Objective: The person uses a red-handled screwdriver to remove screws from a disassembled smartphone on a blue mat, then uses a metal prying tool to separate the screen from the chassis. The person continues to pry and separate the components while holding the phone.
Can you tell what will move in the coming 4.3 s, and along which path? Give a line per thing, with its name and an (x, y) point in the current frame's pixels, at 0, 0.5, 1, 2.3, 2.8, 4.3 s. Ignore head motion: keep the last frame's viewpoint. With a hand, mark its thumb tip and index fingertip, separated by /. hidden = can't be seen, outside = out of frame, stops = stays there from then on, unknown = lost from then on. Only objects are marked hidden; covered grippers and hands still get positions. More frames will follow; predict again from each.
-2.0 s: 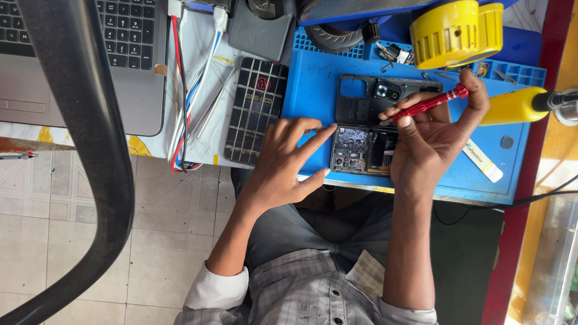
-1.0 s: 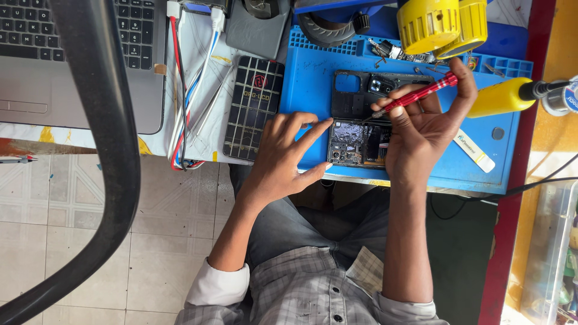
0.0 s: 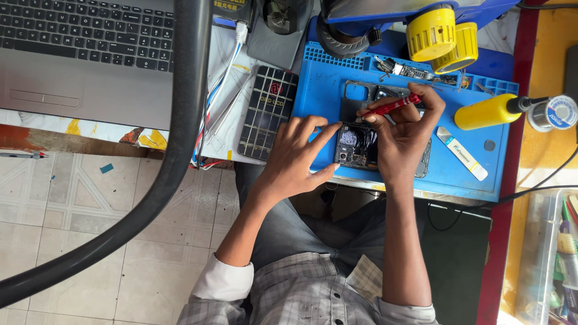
red-handled screwdriver: (388, 107) (372, 115) (349, 125) (344, 133) stops
left hand: (337, 168)/(338, 124) (332, 176)/(333, 132) (329, 182)/(328, 139) (324, 190)/(321, 145) (318, 192)/(317, 146) (314, 203)/(307, 144)
right hand: (367, 113)/(410, 92) (357, 126)/(388, 97) (336, 140)/(343, 119) (341, 143)/(341, 125) (337, 145)/(344, 124) (337, 150)/(342, 121)

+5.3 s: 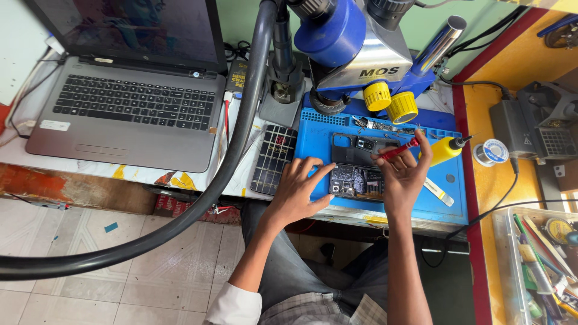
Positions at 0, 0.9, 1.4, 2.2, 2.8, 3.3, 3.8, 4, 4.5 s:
red-handled screwdriver: (396, 152) (498, 167) (478, 177) stops
yellow squeeze bottle: (443, 151) (443, 151) (456, 153) (404, 172) (401, 168) (401, 168) (401, 168) (405, 169) (412, 171)
left hand: (333, 198)/(333, 165) (376, 177)/(374, 177) (387, 185)/(390, 179) (369, 182)/(374, 171) (366, 183)/(374, 171) (365, 181)/(372, 169) (365, 181)/(371, 169) (364, 182)/(370, 170) (366, 182)/(371, 180)
right hand: (378, 159)/(418, 131) (508, 184)/(525, 177) (505, 173)/(543, 156) (454, 207)/(444, 184) (448, 195)/(434, 178) (447, 194)/(432, 178) (444, 192)/(429, 177) (444, 197)/(434, 176) (453, 198)/(439, 178)

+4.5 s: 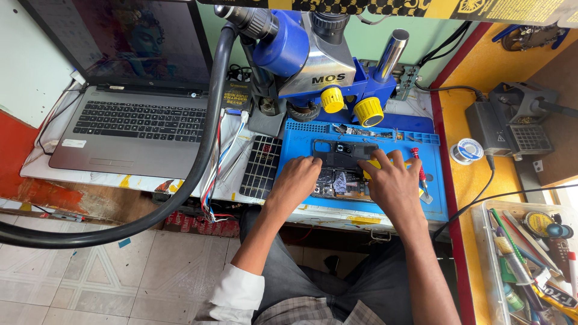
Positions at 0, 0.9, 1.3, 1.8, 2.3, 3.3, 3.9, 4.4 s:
red-handled screwdriver: (421, 170) (421, 170) hidden hidden hidden (409, 160) (322, 145) (312, 148)
yellow squeeze bottle: (371, 167) (378, 167) (399, 165) (419, 147) (406, 147) stops
left hand: (308, 171)/(312, 169) (311, 172)/(316, 164) (310, 169)/(311, 168) (314, 170)/(316, 157) (320, 165)/(319, 163) (312, 160)/(309, 159) (291, 136)/(285, 141) (301, 143)/(293, 136)
right hand: (375, 179)/(362, 163) (377, 182)/(364, 161) (382, 170)/(390, 146) (412, 145)/(430, 130) (402, 146)/(419, 129) (399, 164)/(415, 154) (313, 147)/(326, 121) (307, 149)/(304, 128)

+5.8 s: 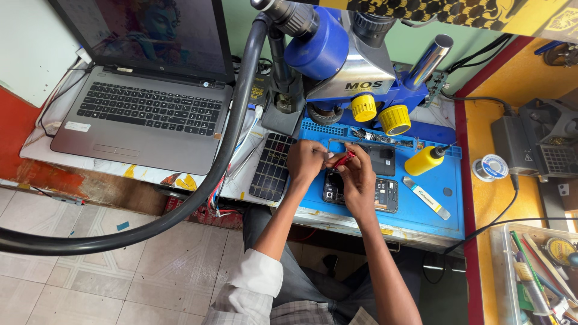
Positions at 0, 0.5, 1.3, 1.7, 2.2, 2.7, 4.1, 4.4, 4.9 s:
red-handled screwdriver: (341, 161) (343, 159) (387, 160) (453, 200) (453, 199) (439, 197) (449, 193) (446, 193) (444, 191)
left hand: (330, 151)/(327, 154) (335, 156)/(323, 161) (338, 175)/(337, 174) (348, 175)/(345, 175) (356, 178)/(355, 176) (352, 178)/(350, 175) (415, 222)/(408, 198) stops
right hand: (336, 167)/(344, 144) (335, 167)/(348, 145) (376, 167)/(405, 140) (438, 200)/(482, 187) (443, 203)/(474, 182) (429, 201)/(450, 183) (437, 201)/(455, 182) (433, 200)/(449, 178) (440, 199)/(448, 177)

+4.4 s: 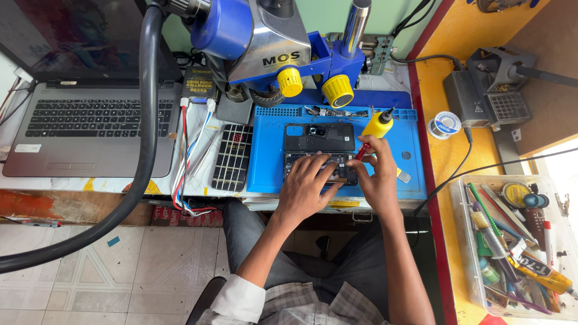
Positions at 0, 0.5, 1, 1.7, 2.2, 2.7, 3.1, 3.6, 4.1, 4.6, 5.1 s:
red-handled screwdriver: (361, 153) (358, 151) (356, 145) (383, 130) (380, 146) (376, 146) (369, 148) (354, 160) (358, 144) (356, 152) (357, 155)
left hand: (340, 184)/(332, 164) (338, 183)/(330, 162) (336, 173)/(329, 151) (348, 148)/(346, 142) (347, 147)/(347, 141) (347, 146)/(346, 141) (322, 128)/(330, 117) (322, 124)/(327, 112) (329, 155)/(333, 142) (336, 171)/(334, 155) (335, 174)/(334, 156)
right hand: (352, 161)/(360, 138) (358, 159)/(358, 137) (359, 151)/(358, 131) (375, 135)/(399, 112) (373, 154)/(393, 130) (369, 153)/(386, 130) (364, 153)/(376, 131) (363, 163)/(348, 146) (353, 153)/(368, 123) (356, 158)/(361, 137) (360, 159)/(361, 138)

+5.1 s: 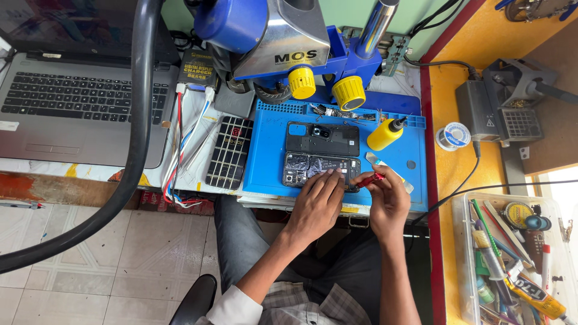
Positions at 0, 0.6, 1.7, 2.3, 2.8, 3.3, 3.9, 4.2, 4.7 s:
red-handled screwdriver: (367, 181) (365, 183) (368, 184) (385, 186) (395, 191) (390, 190) (384, 188) (393, 181) (390, 171)
left hand: (340, 196)/(341, 177) (341, 197)/(342, 179) (354, 196)/(353, 186) (358, 198)/(359, 192) (353, 205)/(357, 186) (354, 208)/(358, 186) (337, 171)/(346, 164) (330, 146)/(336, 140) (335, 164)/(341, 155)
right hand: (369, 184)/(373, 164) (366, 187)/(370, 166) (367, 187)/(370, 169) (381, 190)/(404, 168) (390, 193)/(414, 173) (385, 194)/(406, 175) (382, 190)/(388, 173) (377, 186)/(397, 165) (381, 176)/(399, 155)

